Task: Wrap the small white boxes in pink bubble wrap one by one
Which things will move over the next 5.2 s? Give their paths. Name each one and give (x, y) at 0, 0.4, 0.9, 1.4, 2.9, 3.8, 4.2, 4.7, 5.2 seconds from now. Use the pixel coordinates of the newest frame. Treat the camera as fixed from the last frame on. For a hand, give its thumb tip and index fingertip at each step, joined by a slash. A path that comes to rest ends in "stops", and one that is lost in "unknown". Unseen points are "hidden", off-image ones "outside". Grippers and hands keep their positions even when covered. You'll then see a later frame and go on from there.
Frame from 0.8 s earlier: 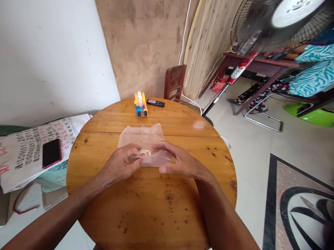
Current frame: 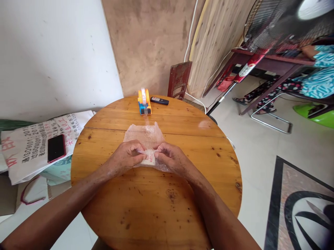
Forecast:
small white box with red print: (149, 158) (148, 158) (149, 158) (148, 158) (144, 154) hidden hidden hidden hidden
pink bubble wrap sheet: (146, 144) (147, 144) (149, 146) (148, 146) (145, 145) (154, 142) (157, 148) (156, 147) (154, 147)
left hand: (145, 155)/(142, 157) (145, 155)/(145, 153) (145, 155)/(145, 151) (143, 154)/(150, 149) (130, 155)/(124, 156) (144, 163)/(149, 164) (146, 159)/(148, 159) (147, 159)/(150, 160) (147, 159)/(151, 162)
right hand: (156, 154)/(159, 157) (155, 154)/(158, 157) (155, 151)/(159, 155) (156, 150)/(160, 156) (148, 161)/(143, 160) (148, 163)/(144, 150) (167, 154)/(163, 141) (164, 157)/(175, 143) (159, 153)/(165, 138)

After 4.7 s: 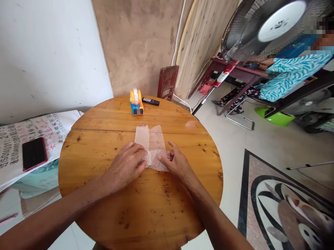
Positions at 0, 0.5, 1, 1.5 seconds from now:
right hand: (158, 156)/(167, 142) (154, 152)/(159, 138) (153, 159)/(151, 141) (155, 161)/(149, 140)

